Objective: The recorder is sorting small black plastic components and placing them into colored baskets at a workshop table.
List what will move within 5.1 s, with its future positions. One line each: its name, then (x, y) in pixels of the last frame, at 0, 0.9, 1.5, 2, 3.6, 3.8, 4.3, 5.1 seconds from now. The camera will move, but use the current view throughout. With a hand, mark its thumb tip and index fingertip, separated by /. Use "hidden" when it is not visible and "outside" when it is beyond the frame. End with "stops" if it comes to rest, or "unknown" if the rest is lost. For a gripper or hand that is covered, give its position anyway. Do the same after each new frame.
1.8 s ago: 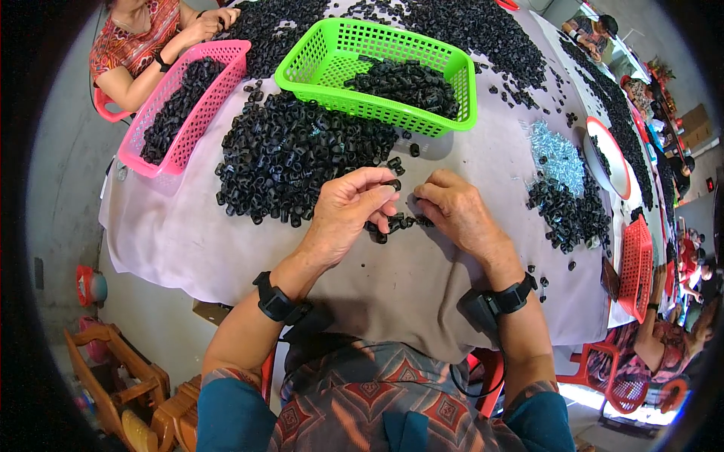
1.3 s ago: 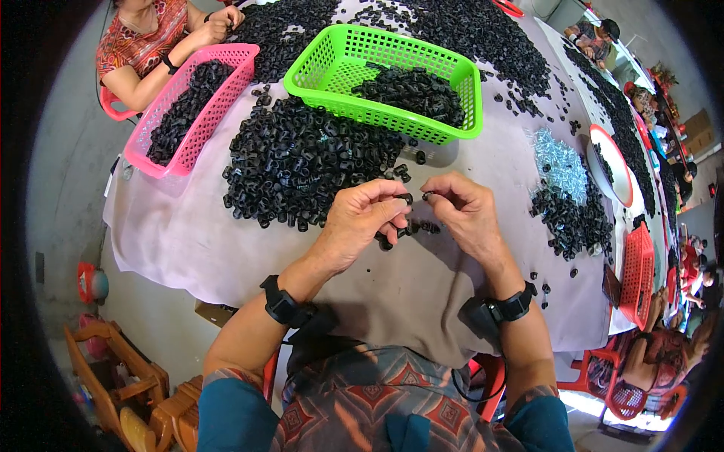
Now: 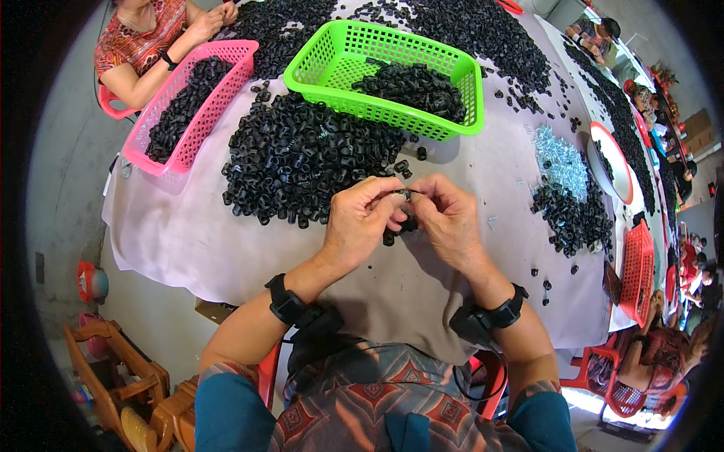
black plastic buckle frame: (399, 192) (413, 212) (421, 223) (422, 211) (399, 191) (407, 193) (413, 198) (408, 194)
small black plastic insert: (414, 192) (419, 215) (424, 225) (427, 213) (408, 190) (416, 193) (421, 200) (415, 197)
left hand: (398, 197)/(404, 187) (409, 219)/(415, 211) (414, 226)/(421, 217) (413, 219)/(424, 205) (396, 195)/(402, 187) (400, 195)/(407, 188) (406, 202)/(414, 196) (400, 195)/(407, 186)
right hand: (416, 195)/(411, 196) (424, 207)/(406, 226) (428, 212)/(430, 243) (438, 195)/(426, 235) (410, 194)/(409, 194) (417, 197)/(416, 196) (430, 185)/(426, 193) (424, 195)/(418, 192)

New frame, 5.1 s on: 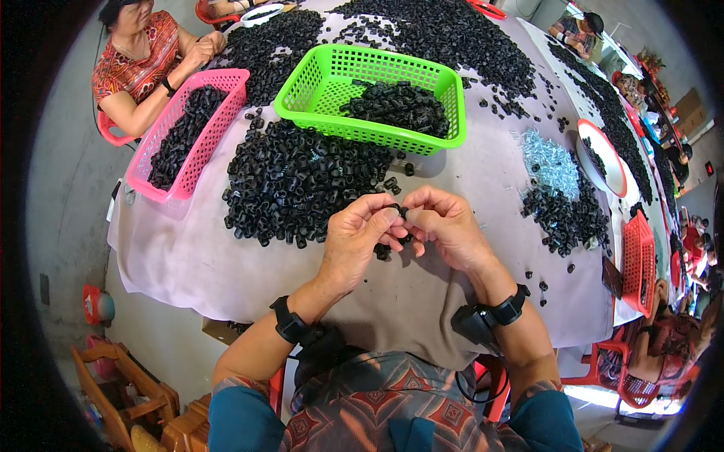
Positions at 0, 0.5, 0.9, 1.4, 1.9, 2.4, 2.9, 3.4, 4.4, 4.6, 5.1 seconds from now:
black plastic buckle frame: (397, 209) (394, 206) (400, 212) (398, 213) (399, 213) (401, 215) (399, 215) (405, 221) hidden hidden (410, 226)
small black plastic insert: (404, 211) (412, 207) (410, 211) (407, 212) (406, 212) (407, 214) (406, 215) (413, 222) hidden hidden (413, 229)
left hand: (389, 210)/(396, 201) (389, 212)/(396, 200) (395, 218)/(402, 206) (397, 220)/(403, 209) (395, 219)/(403, 209) (397, 221)/(403, 211) (396, 221)/(403, 211) (402, 227)/(411, 216) (406, 250)/(416, 242) (403, 241)/(414, 232) (404, 233)/(416, 223)
right hand: (412, 209)/(407, 207) (418, 210)/(414, 209) (417, 211)/(418, 212) (413, 213)/(415, 212) (414, 213)/(411, 208) (416, 214)/(413, 211) (413, 213)/(409, 215) (419, 213)/(417, 216) (410, 238)/(378, 242) (409, 226)/(401, 247) (418, 211)/(417, 240)

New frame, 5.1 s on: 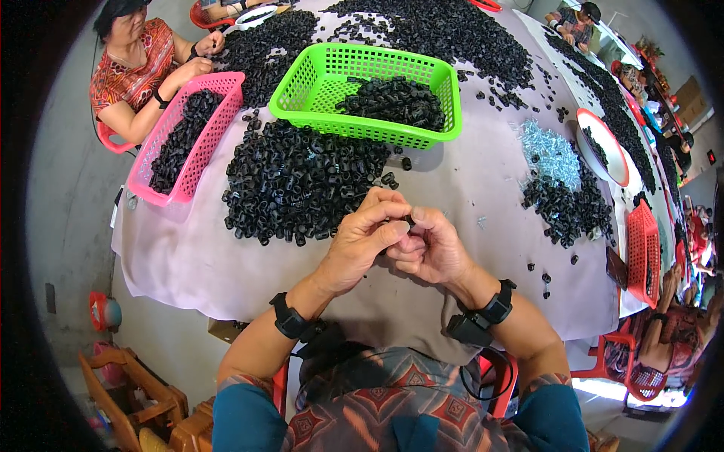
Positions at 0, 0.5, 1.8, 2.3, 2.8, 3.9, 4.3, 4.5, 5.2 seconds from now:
black plastic buckle frame: (407, 220) (408, 222) (398, 209) (402, 211) (400, 211) (390, 206) (400, 213) (400, 217) (438, 151)
small black plastic insert: (411, 223) (411, 223) (406, 207) (411, 208) (408, 212) (396, 206) (405, 215) (404, 219) (438, 151)
left hand: (402, 228)/(413, 217) (402, 230)/(411, 216) (394, 219)/(401, 206) (395, 221)/(403, 205) (393, 221)/(402, 205) (385, 211)/(394, 203) (396, 221)/(406, 210) (398, 222)/(407, 208) (374, 201)/(376, 181)
right hand: (415, 205)/(415, 234) (413, 204)/(411, 231) (411, 210)/(408, 204) (414, 211)/(413, 205) (416, 212)/(414, 209) (405, 206)/(401, 205) (412, 207)/(411, 212) (410, 208)/(400, 223) (444, 130)/(446, 165)

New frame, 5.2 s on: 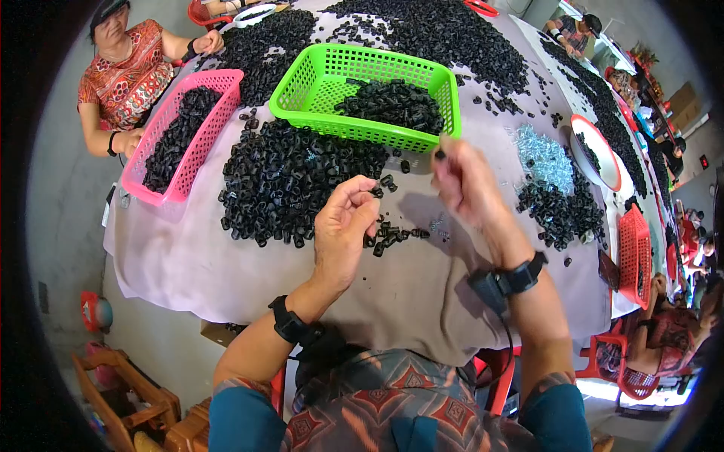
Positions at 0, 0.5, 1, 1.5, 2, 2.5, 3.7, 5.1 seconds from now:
black plastic buckle frame: (405, 166) (405, 166) (412, 184) (419, 205) (406, 227) (399, 212) stops
left hand: (376, 204)/(378, 183) (364, 193)/(371, 185) (360, 188)/(373, 209) (373, 195)/(372, 239) (407, 236)/(416, 218) (398, 222)/(404, 211) stops
right hand: (447, 135)/(448, 169) (444, 169)/(449, 185) (417, 173)/(407, 165) (426, 200)/(419, 189) (417, 223)/(404, 201) (493, 185)/(489, 180) (427, 216)/(420, 208) (414, 210)/(411, 194)

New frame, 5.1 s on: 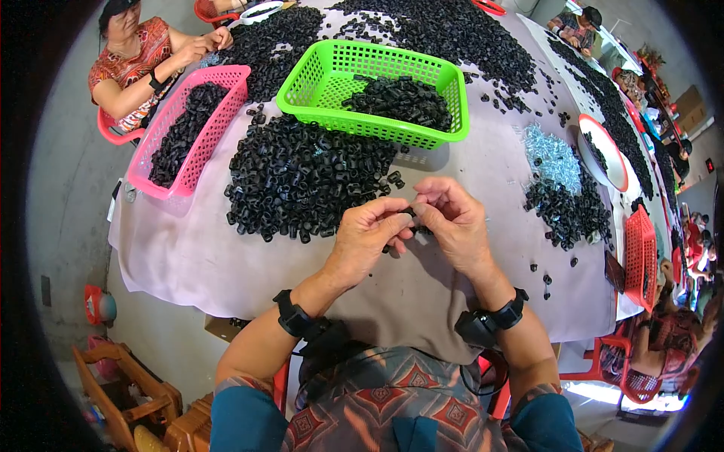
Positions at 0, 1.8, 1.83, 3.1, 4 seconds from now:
right hand: (420, 206)/(417, 190) (443, 216)/(435, 212) (444, 216)/(435, 213) (422, 206)/(419, 202) (420, 208)/(419, 208)

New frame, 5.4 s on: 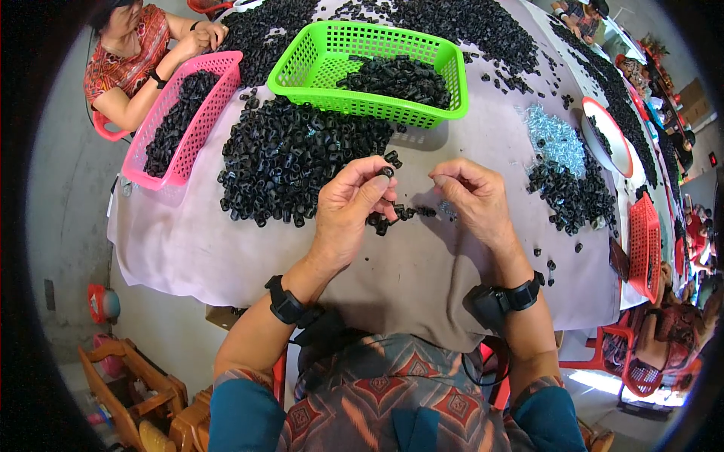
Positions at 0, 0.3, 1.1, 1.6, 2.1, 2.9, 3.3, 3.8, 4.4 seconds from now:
black plastic buckle frame: (386, 172) (378, 168) (394, 182) (409, 197) (407, 200) (407, 199) (405, 197) (412, 215) (409, 222)
small black plastic insert: hidden hidden (416, 202) (421, 194) (420, 197) (416, 198) (411, 197) (417, 218) hidden
left hand: (382, 180)/(391, 166) (373, 174)/(379, 159) (392, 188)/(397, 176) (405, 204)/(412, 194) (407, 207)/(413, 198) (407, 205)/(416, 201) (406, 202)/(411, 195) (411, 221)/(421, 214) (413, 232)/(422, 223)
right hand: (443, 182)/(435, 177) (442, 202)/(435, 196) (425, 210)/(421, 204) (426, 197)/(425, 193) (425, 201)/(423, 198) (423, 199)/(424, 203) (421, 194)/(421, 198) (421, 214)/(429, 216) (411, 219)/(402, 244)

